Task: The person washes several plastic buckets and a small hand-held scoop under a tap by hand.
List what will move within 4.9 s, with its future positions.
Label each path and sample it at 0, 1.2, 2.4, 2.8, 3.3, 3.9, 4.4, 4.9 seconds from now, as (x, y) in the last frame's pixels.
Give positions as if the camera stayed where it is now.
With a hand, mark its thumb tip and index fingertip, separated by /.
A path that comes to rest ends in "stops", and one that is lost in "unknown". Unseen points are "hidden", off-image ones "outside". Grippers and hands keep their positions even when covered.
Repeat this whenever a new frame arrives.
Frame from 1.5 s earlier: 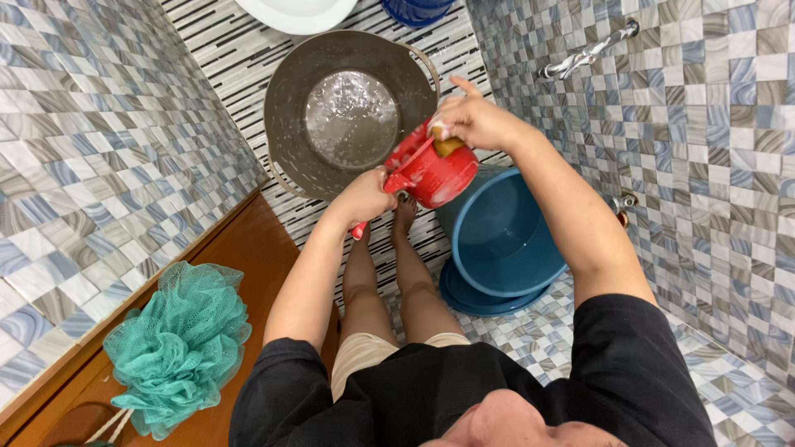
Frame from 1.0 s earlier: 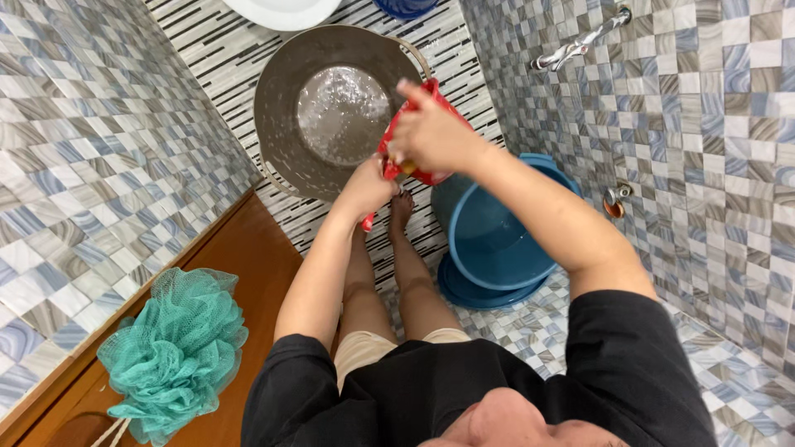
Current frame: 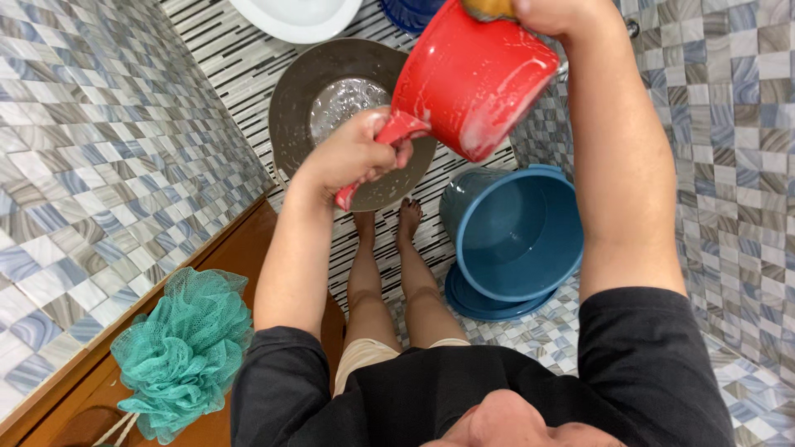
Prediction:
red plastic scoop: (470, 77) (391, 27) (433, 83) (417, 97) (426, 85) (430, 71) (399, 69) (421, 78)
yellow and green sponge: hidden (420, 88) hidden (488, 110) (417, 130) (478, 89) (445, 117) (497, 74)
left hand: (387, 161)/(419, 129) (411, 121)/(399, 121) (427, 163)/(420, 153) (413, 159)/(400, 160) (414, 163)/(400, 163) (415, 151)/(409, 155) (404, 144)/(387, 123) (413, 166)/(414, 145)

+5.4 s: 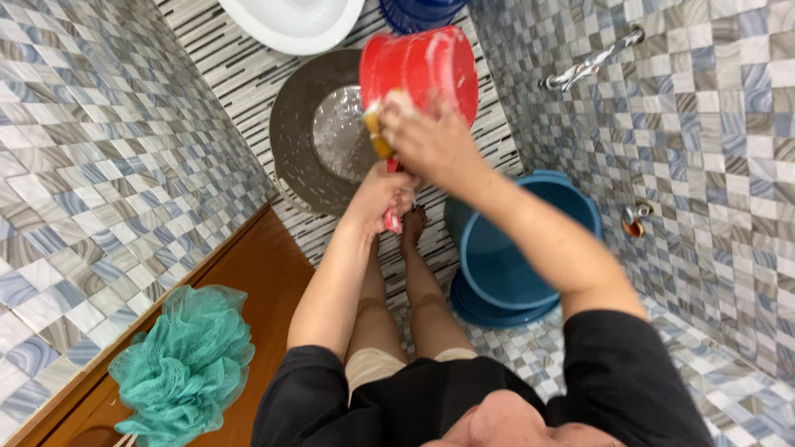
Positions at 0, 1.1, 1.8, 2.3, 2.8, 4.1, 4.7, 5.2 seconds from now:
red plastic scoop: (420, 82) (393, 104) (402, 115) (427, 158) (437, 157) (429, 214) (444, 172) (435, 159)
yellow and green sponge: (381, 127) (437, 84) (410, 96) (412, 108) (428, 113) hidden (491, 112) (497, 122)
left hand: (414, 177)/(409, 172) (380, 154)/(414, 181) (384, 164)/(393, 192) (387, 177)/(387, 215) (395, 186)/(407, 218) (379, 220)/(366, 220) (367, 224)/(385, 217) (373, 220)/(385, 212)
right hand: (399, 135)/(381, 118) (420, 126)/(434, 70) (413, 134)/(403, 116) (409, 129)/(400, 105) (440, 128)/(430, 122) (413, 193)/(408, 183) (475, 104)/(464, 86) (483, 139)/(481, 119)

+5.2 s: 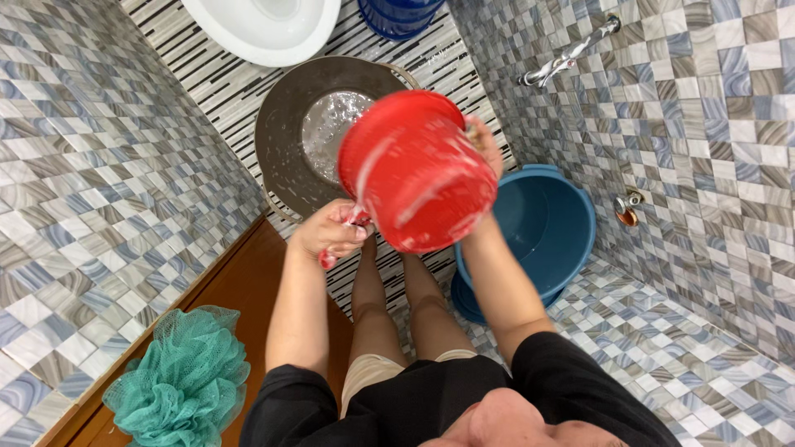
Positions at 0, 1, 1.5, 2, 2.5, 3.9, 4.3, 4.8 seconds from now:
red plastic scoop: (417, 170) (398, 103) (411, 104) (366, 69) (300, 126) (389, 107) (456, 106) (464, 104)
yellow and green sponge: (473, 133) (419, 127) (396, 124) (408, 149) (346, 180) outside outside hidden
left hand: (360, 235)/(371, 226) (395, 193)/(400, 192) (397, 183)/(404, 190) (384, 164)/(389, 142) (317, 148)/(331, 148) (389, 137)/(385, 149) (445, 135)/(444, 149) (450, 140)/(443, 151)
right hand: (463, 149)/(459, 128) (379, 143)/(369, 122) (391, 134)/(399, 133) (395, 152)/(405, 132) (349, 197)/(354, 170) (472, 54)/(473, 39) (514, 114)/(503, 113) (478, 131)/(471, 132)

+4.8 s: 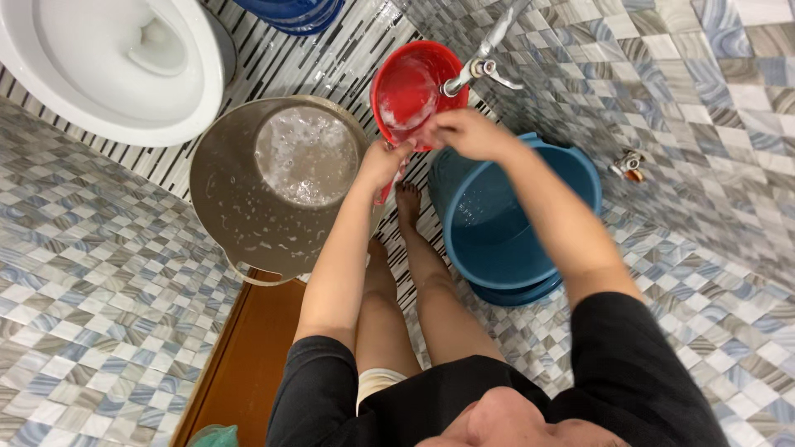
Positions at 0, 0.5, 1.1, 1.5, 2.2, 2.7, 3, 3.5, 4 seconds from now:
red plastic scoop: (419, 93) (392, 83) (424, 95) (417, 141) (410, 175) (410, 183) (412, 170) (408, 138) (390, 99)
left hand: (415, 141)/(411, 153) (386, 145)/(375, 132) (362, 111)/(368, 100) (388, 97)/(385, 102) (386, 97)/(388, 127) (398, 99)/(402, 126) (405, 87)/(414, 128) (395, 64)/(409, 75) (367, 111)/(390, 117)
right hand: (442, 127)/(435, 131) (401, 105)/(392, 109) (451, 108)/(440, 100) (425, 90)/(417, 76) (413, 64)/(403, 74) (412, 54)/(400, 47) (419, 73)/(409, 65) (423, 71)/(419, 58) (442, 97)/(443, 76)

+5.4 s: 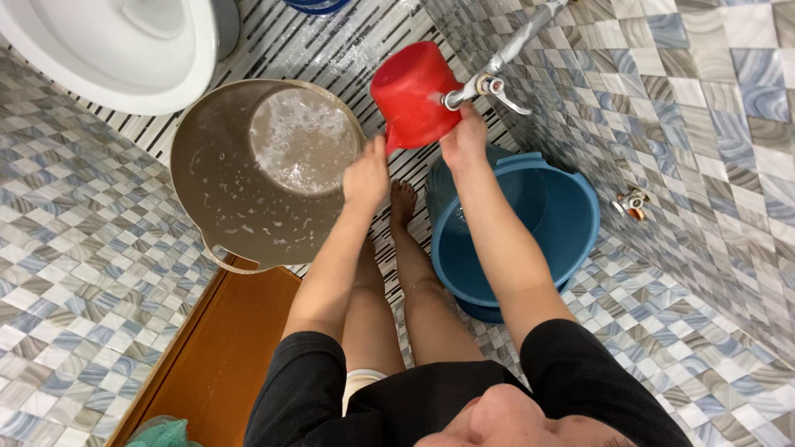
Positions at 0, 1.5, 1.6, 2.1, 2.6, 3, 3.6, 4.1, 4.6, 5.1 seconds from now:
red plastic scoop: (416, 96) (470, 133) (474, 134) (433, 136) (422, 101) (429, 97) (408, 104) (457, 35) (411, 10) (410, 104)
chrome tap lever: (509, 101) (509, 101) (509, 101) (509, 101) (509, 101) (509, 101) (509, 101) (512, 92) (514, 84) (511, 91)
left hand: (381, 159)/(376, 143) (404, 74)/(444, 86) (396, 74)/(442, 85) (355, 171)/(377, 147) (415, 177)/(409, 191) (417, 179)/(412, 194) (397, 183)/(393, 199) (443, 194)/(433, 188) (427, 175)/(413, 157) (405, 179)/(411, 194)
right hand: (461, 104)/(450, 92) (492, 131)/(476, 113) (498, 132)/(482, 115) (474, 112)/(459, 76) (439, 128)/(442, 126) (404, 127)/(407, 129) (549, 106)/(546, 69) (502, 49)/(504, 33) (498, 90)/(504, 50) (463, 55)/(458, 69)

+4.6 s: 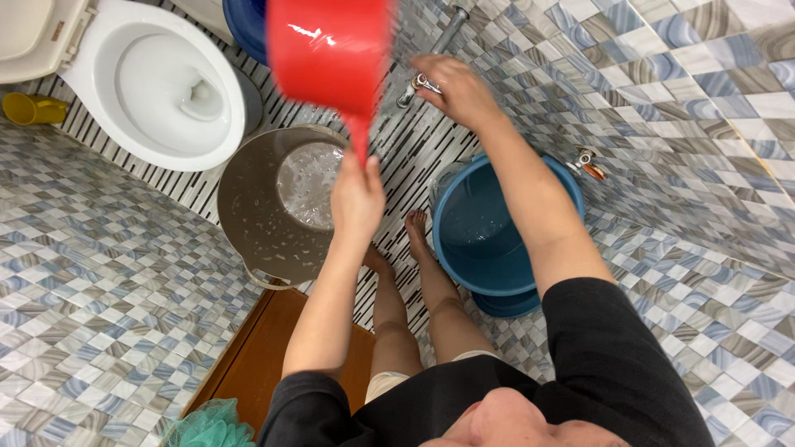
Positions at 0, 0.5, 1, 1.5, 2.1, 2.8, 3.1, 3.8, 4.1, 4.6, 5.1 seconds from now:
red plastic scoop: (330, 50) (372, 123) (384, 129) (386, 128) (384, 130) (343, 123) (356, 87) (378, 65) (349, 109) (389, 118) (361, 151)
chrome tap lever: (429, 84) (433, 91) (433, 91) (433, 91) (445, 83) (423, 75) (428, 79) (433, 85) (435, 88) (440, 90) (425, 89)
left hand: (373, 160)/(362, 150) (381, 183)/(390, 195) (388, 185)/(395, 197) (391, 184)/(398, 198) (387, 187)/(393, 200) (369, 197)/(372, 198) (387, 192)/(382, 188) (386, 164)/(378, 150) (361, 174)/(382, 184) (373, 178)/(397, 195) (380, 218)/(367, 211)
right hand: (431, 95)/(422, 65) (400, 77)/(402, 89) (407, 104)/(408, 86) (394, 85)/(402, 84) (437, 85)/(439, 76) (430, 66)/(424, 53) (421, 68)/(418, 58) (426, 71)/(427, 58) (444, 83)/(441, 73) (448, 104)/(445, 84) (443, 134)/(450, 111)

